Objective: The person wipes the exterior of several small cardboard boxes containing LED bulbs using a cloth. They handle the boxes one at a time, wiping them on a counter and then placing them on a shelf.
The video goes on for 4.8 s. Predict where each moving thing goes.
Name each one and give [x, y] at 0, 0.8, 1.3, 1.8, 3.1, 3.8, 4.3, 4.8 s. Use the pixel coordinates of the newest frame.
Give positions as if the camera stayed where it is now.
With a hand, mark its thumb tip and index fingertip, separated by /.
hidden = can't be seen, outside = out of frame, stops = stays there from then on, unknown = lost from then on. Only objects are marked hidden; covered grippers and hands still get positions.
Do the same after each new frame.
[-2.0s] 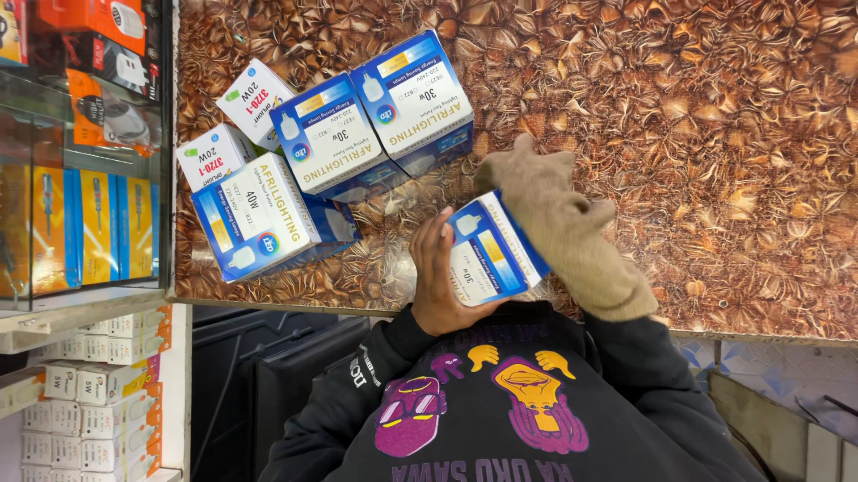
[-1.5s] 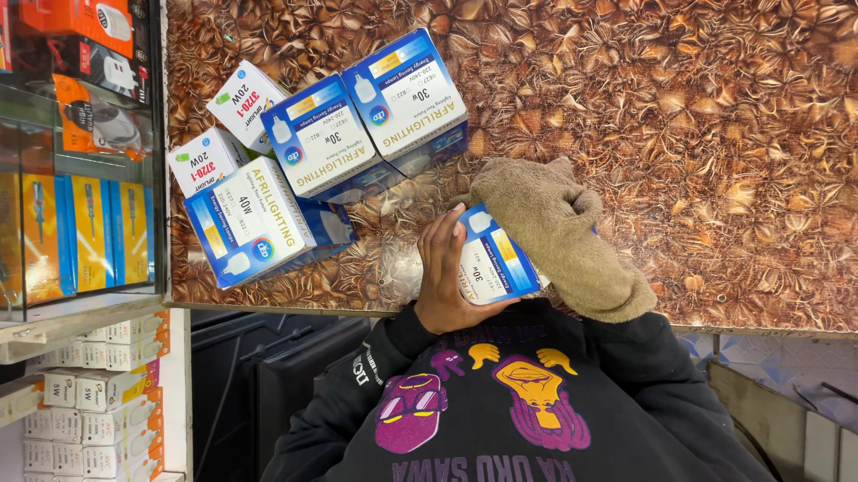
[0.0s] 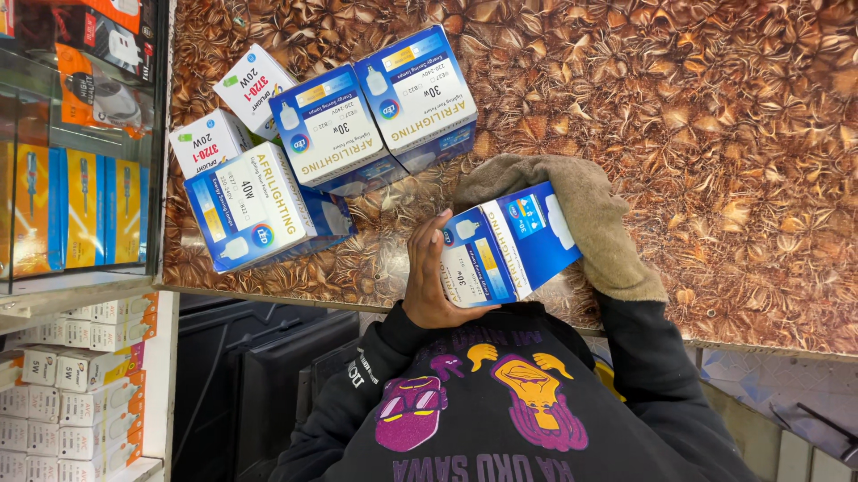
blue and white 30W LED bulb box: [507, 246] [476, 260] [487, 255] [498, 248] [492, 257] [499, 259] [503, 254] [514, 248]
tan fluffy cloth: [587, 214] [546, 252] [557, 239] [577, 220] [565, 248] [559, 234] [577, 225] [594, 218]
left hand: [506, 299]/[440, 233] [507, 297]/[447, 229] [507, 297]/[448, 231] [508, 298]/[447, 232] [514, 297]/[469, 222] [518, 299]/[476, 226] [516, 300]/[475, 230] [517, 301]/[472, 232]
right hand: [578, 213]/[584, 205] [567, 189]/[556, 170] [581, 207]/[573, 191] [579, 217]/[575, 200] [564, 229]/[572, 205] [562, 235]/[576, 206] [564, 245]/[581, 211] [568, 247]/[587, 210]

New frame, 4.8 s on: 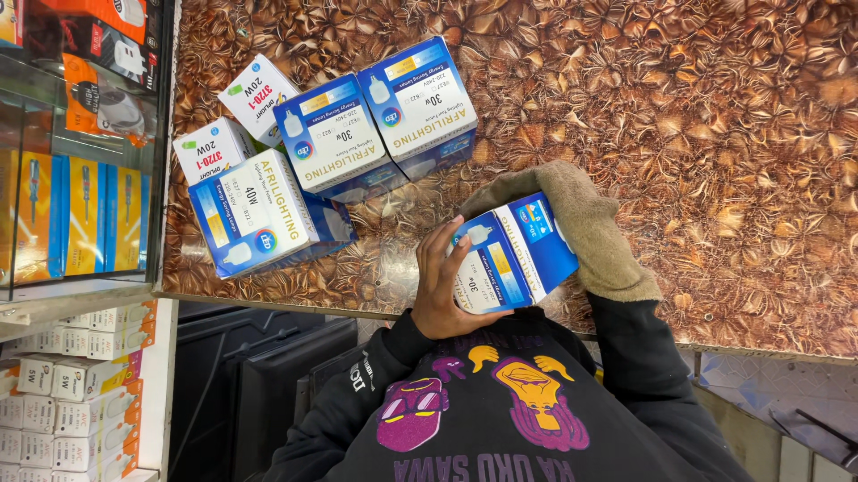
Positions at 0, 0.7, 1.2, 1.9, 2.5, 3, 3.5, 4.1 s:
blue and white 30W LED bulb box: [512, 254] [490, 263] [507, 254] [511, 252] [505, 250] [494, 248] [499, 241] [488, 250]
tan fluffy cloth: [590, 225] [564, 259] [585, 241] [600, 233] [598, 234] [592, 232] [609, 246] [580, 255]
left hand: [516, 307]/[471, 239] [516, 302]/[477, 236] [513, 304]/[471, 237] [499, 338]/[453, 244] [489, 322]/[430, 225] [459, 304]/[409, 220] [469, 298]/[413, 205] [494, 309]/[459, 215]
right hand: [565, 254]/[583, 218] [572, 256]/[587, 214] [586, 265]/[597, 221] [579, 222]/[579, 165] [565, 182]/[569, 158] [561, 185]/[566, 164] [573, 207]/[578, 187] [579, 201]/[585, 182]

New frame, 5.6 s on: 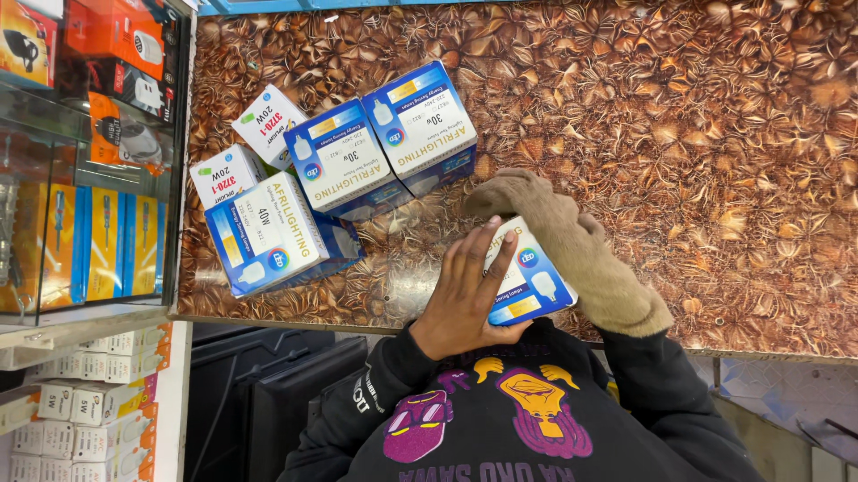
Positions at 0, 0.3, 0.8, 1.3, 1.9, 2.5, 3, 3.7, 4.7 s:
blue and white 30W LED bulb box: [526, 274] [521, 273] [528, 268] [514, 279] [513, 277] [513, 273] stops
tan fluffy cloth: [576, 249] [588, 272] [589, 265] [586, 273] [575, 256] [582, 241] [584, 236] [591, 234] [604, 240]
left hand: [534, 318]/[516, 234] [529, 319]/[514, 234] [529, 320]/[514, 234] [519, 329]/[499, 246] [516, 328]/[492, 247] [511, 328]/[483, 252] [505, 333]/[477, 256] [490, 345]/[450, 253] [489, 308]/[435, 221]
right hand: [589, 212]/[600, 200] [595, 210]/[606, 199] [607, 219]/[618, 211] [609, 215]/[621, 207] [603, 236]/[615, 231] [602, 245]/[615, 243] [602, 237]/[616, 237] [600, 229]/[614, 229] [571, 177]/[586, 184]

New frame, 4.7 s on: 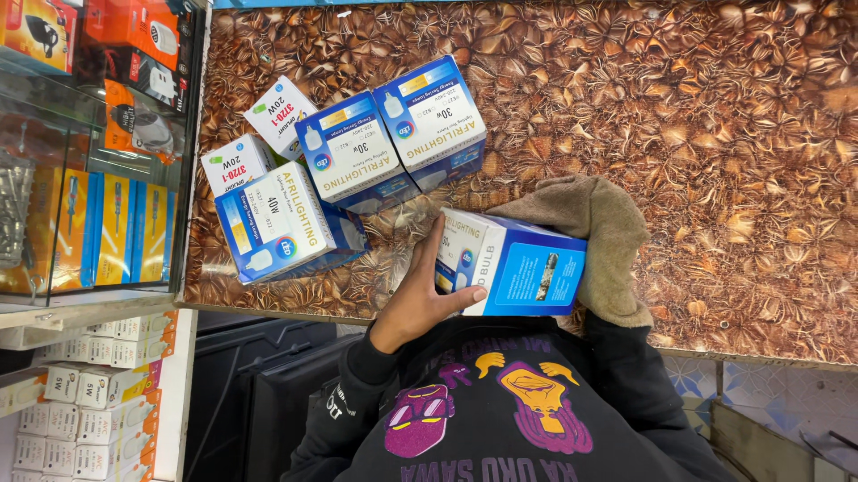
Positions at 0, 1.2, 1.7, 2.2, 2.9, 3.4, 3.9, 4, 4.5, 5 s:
blue and white 30W LED bulb box: [509, 265] [492, 246] [496, 249] [497, 257] [502, 265] [499, 263] [495, 262] [495, 262] [505, 265] [503, 265]
tan fluffy cloth: [606, 238] [563, 244] [572, 249] [572, 249] [579, 256] [580, 266] [573, 267] [573, 268] [594, 277] [589, 276]
left hand: [488, 295]/[437, 209] [509, 275]/[444, 194] [517, 284]/[453, 198] [516, 293]/[452, 204] [523, 307]/[460, 212] [520, 302]/[458, 209] [520, 301]/[457, 209] [521, 302]/[458, 210] [527, 314]/[467, 211] [527, 313]/[466, 211]
right hand: [575, 173]/[590, 182] [536, 189]/[545, 205] [543, 206]/[547, 208] [561, 222]/[561, 219] [528, 220]/[533, 219] [522, 221]/[523, 209] [536, 218]/[538, 203] [533, 215]/[535, 201] [556, 225]/[556, 207] [541, 235]/[542, 212]

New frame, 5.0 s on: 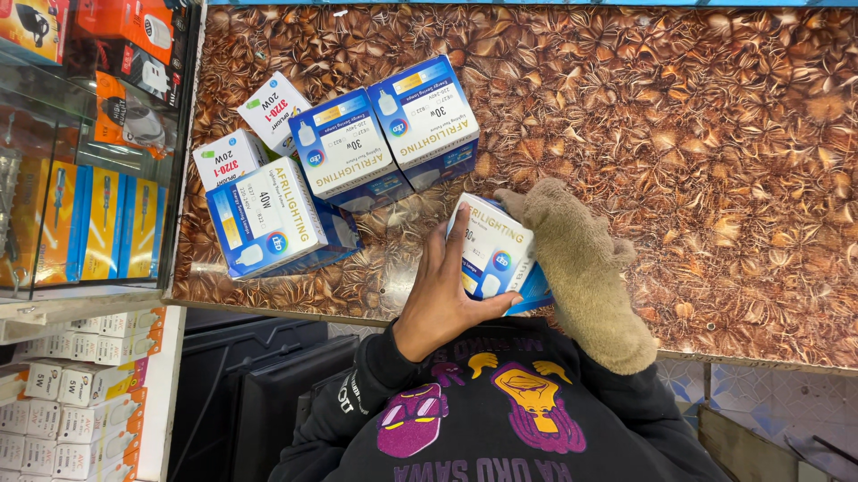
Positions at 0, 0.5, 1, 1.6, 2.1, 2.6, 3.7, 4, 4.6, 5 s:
blue and white 30W LED bulb box: [497, 254] [492, 251] [498, 252] [512, 257] [523, 256] [515, 258] [512, 285] [518, 277] [512, 288] [519, 280]
tan fluffy cloth: [582, 270] [562, 265] [577, 263] [597, 248] [607, 253] [600, 258] [568, 272] [579, 267] [575, 285] [582, 274]
left hand: [520, 303]/[462, 200] [525, 302]/[466, 199] [508, 302]/[456, 204] [497, 317]/[449, 216] [511, 330]/[483, 239] [510, 326]/[478, 239] [521, 334]/[499, 235] [520, 331]/[503, 233] [516, 338]/[502, 247] [518, 334]/[507, 240]
right hand: [536, 229]/[537, 207] [536, 219]/[512, 199] [512, 176]/[544, 201] [577, 199]/[548, 186] [572, 174]/[558, 165] [563, 224]/[575, 198] [528, 235]/[540, 213] [532, 234]/[540, 218] [483, 207]/[552, 185] [568, 227]/[612, 224]

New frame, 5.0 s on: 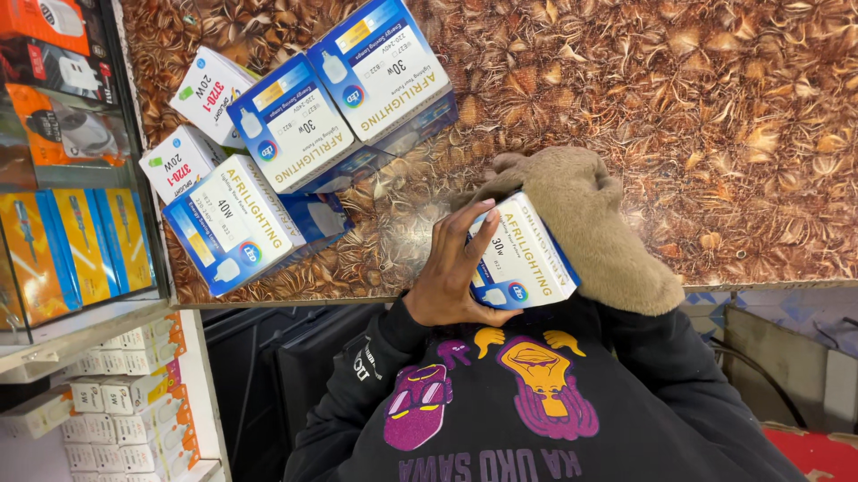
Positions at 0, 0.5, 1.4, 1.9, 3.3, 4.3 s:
blue and white 30W LED bulb box: [519, 254] [519, 251] [525, 246] [530, 249] [504, 215] [504, 247]
tan fluffy cloth: [593, 225] [603, 216] [621, 208] [625, 216] [603, 252] [581, 246]
left hand: [525, 309]/[498, 215] [510, 312]/[478, 225] [510, 315]/[475, 222] [522, 325]/[472, 242] [474, 305]/[387, 197] [539, 320]/[496, 189]
right hand: [573, 171]/[624, 163] [590, 161]/[586, 171] [574, 218]/[578, 145] [548, 255]/[567, 130] [583, 182]/[575, 154] [573, 191]/[535, 184]

